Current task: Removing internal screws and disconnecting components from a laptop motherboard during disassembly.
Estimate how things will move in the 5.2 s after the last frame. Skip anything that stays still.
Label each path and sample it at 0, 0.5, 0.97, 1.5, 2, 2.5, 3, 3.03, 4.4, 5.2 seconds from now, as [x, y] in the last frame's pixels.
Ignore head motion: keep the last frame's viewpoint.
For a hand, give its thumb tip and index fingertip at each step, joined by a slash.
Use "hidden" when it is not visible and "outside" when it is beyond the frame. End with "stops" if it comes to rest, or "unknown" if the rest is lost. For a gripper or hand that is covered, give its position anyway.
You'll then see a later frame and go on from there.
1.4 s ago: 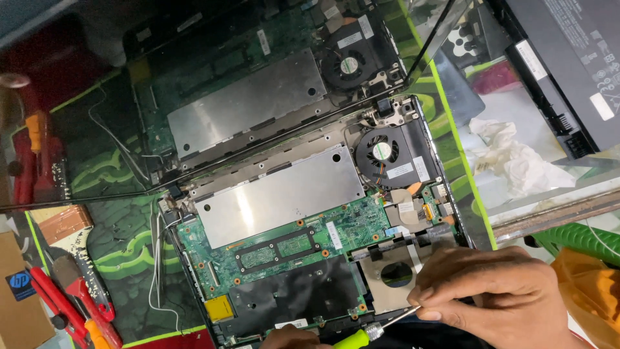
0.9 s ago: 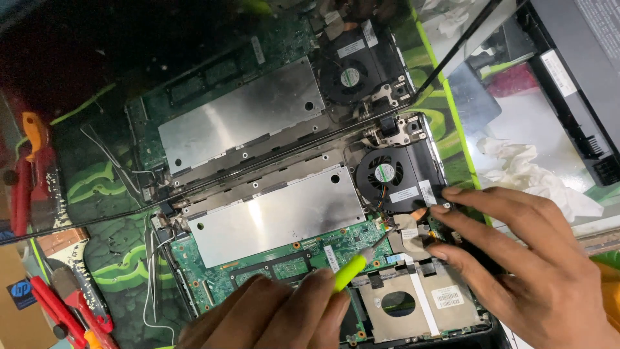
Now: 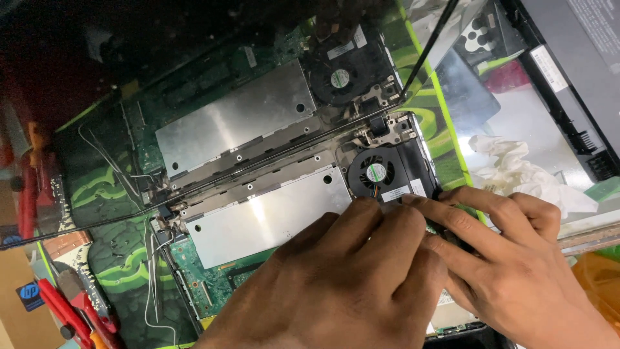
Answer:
left hand: [405, 271]/[409, 261] [377, 250]/[363, 266] [370, 258]/[373, 246] [419, 262]/[411, 288] [406, 234]/[416, 249] [368, 244]/[389, 223] outside outside outside outside
right hand: [422, 251]/[427, 241] [413, 250]/[412, 228] [420, 240]/[415, 230] [437, 243]/[467, 260] [443, 235]/[459, 249] [441, 235]/[451, 252] [386, 261]/[384, 248] [379, 261]/[378, 245] [100, 246]/[104, 241] [245, 293]/[237, 278]

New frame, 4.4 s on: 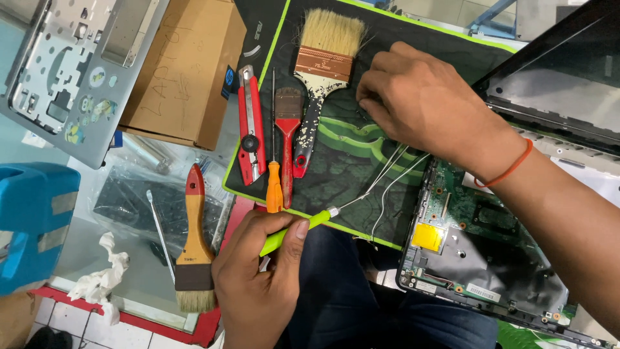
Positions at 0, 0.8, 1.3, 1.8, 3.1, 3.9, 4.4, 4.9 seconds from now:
lime green screwdriver: [302, 226] [617, 240] outside outside hidden hidden hidden hidden
left hand: [302, 225]/[297, 221] [608, 249]/[596, 234] outside outside outside outside [615, 239]/outside outside
right hand: [366, 100]/[373, 100] [589, 230]/[579, 214] outside outside outside outside outside outside

